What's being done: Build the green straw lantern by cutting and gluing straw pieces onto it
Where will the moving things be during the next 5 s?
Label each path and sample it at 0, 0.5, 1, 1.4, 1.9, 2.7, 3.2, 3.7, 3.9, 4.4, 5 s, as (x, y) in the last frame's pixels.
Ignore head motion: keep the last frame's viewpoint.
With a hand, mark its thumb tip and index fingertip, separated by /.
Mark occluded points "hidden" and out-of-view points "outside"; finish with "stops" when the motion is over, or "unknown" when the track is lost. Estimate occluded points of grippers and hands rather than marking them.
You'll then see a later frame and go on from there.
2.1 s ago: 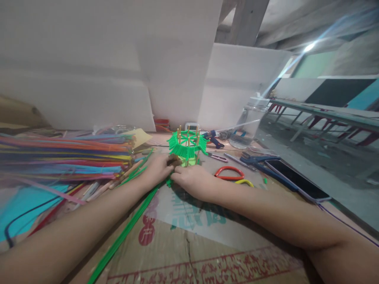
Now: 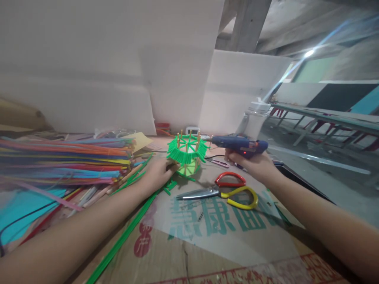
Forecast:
blue hot glue gun: (240, 145) (232, 159) (231, 161) (229, 163) (230, 162) (229, 162) (229, 161) (229, 162) (229, 163) (238, 146) (211, 140)
right hand: (227, 153)/(228, 155) (221, 166)/(228, 165) unknown

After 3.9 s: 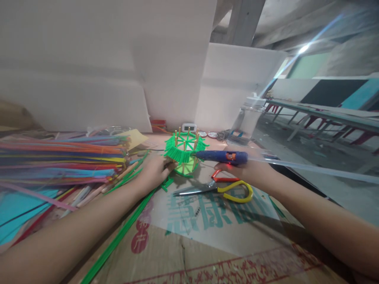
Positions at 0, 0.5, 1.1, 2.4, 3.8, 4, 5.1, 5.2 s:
blue hot glue gun: (225, 158) (233, 141) (207, 137) (215, 139) stops
right hand: (215, 164)/(221, 163) (223, 149)/(222, 158) (201, 142)/(205, 143) (218, 124)/(217, 133) (211, 142)/(211, 147) (233, 116)/(234, 125) (197, 132)/(201, 135) (204, 123)/(207, 129)

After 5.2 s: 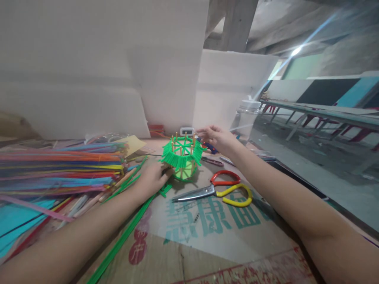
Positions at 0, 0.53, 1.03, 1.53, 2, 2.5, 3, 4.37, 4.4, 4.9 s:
left hand: (174, 169)/(175, 171) (175, 170)/(174, 174) (177, 173)/(175, 172) (190, 182)/(198, 174) (159, 139)/(157, 153) (171, 211)/(166, 217) (156, 179)/(155, 185) (167, 185)/(169, 188) stops
right hand: (201, 128)/(204, 133) (248, 114)/(249, 116) (221, 146)/(203, 152) (217, 151)/(188, 156) (212, 170)/(199, 160) (310, 189)/(283, 205) (225, 161)/(221, 163) (204, 206)/(207, 207) stops

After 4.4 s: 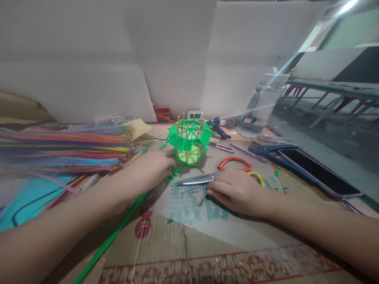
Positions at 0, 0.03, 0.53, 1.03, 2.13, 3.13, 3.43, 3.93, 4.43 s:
short green straw piece: hidden hidden (177, 168) hidden (201, 149) (202, 148) (202, 147) hidden hidden
left hand: (172, 169)/(174, 172) (173, 169)/(173, 172) (169, 169)/(171, 170) (178, 173)/(178, 177) (180, 157)/(179, 158) (181, 159)/(182, 162) (181, 158)/(181, 162) (179, 163)/(179, 166) (196, 177)/(192, 175)
right hand: (210, 192)/(213, 193) (210, 192)/(213, 193) (209, 191)/(213, 192) (192, 179)/(191, 174) (199, 154)/(200, 164) (200, 150)/(202, 158) (202, 148)/(204, 163) (203, 165)/(206, 172) (197, 169)/(194, 165)

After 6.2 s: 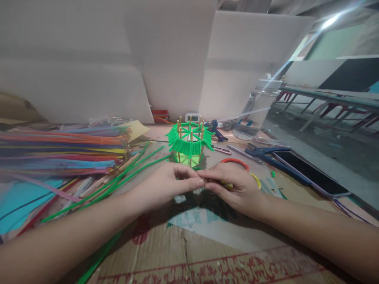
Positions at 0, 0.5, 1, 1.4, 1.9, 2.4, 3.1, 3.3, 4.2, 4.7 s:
blue hot glue gun: (216, 130) (216, 130) (216, 130) (216, 130) (214, 127) (248, 113) (238, 148) (238, 149) (235, 157) (235, 158)
right hand: (208, 184)/(198, 174) (202, 179)/(199, 177) (215, 160)/(224, 173) (222, 137)/(223, 130) (208, 136)/(211, 134) (235, 126)/(234, 126) (224, 157)/(232, 158) (223, 158)/(233, 159) (220, 167)/(229, 162) unknown

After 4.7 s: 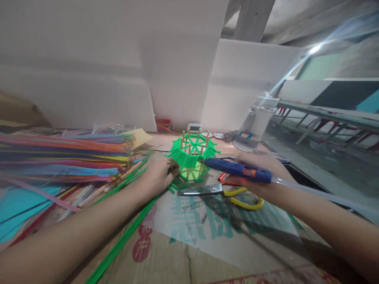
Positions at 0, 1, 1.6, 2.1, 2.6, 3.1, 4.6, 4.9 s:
blue hot glue gun: (241, 171) (242, 174) (243, 171) (265, 139) (217, 136) (218, 141) stops
left hand: (181, 169)/(175, 175) (179, 169)/(176, 174) (181, 169)/(177, 173) (178, 167)/(174, 172) (179, 168)/(177, 170) (163, 140)/(168, 136) (179, 170)/(180, 173) (180, 171)/(176, 177)

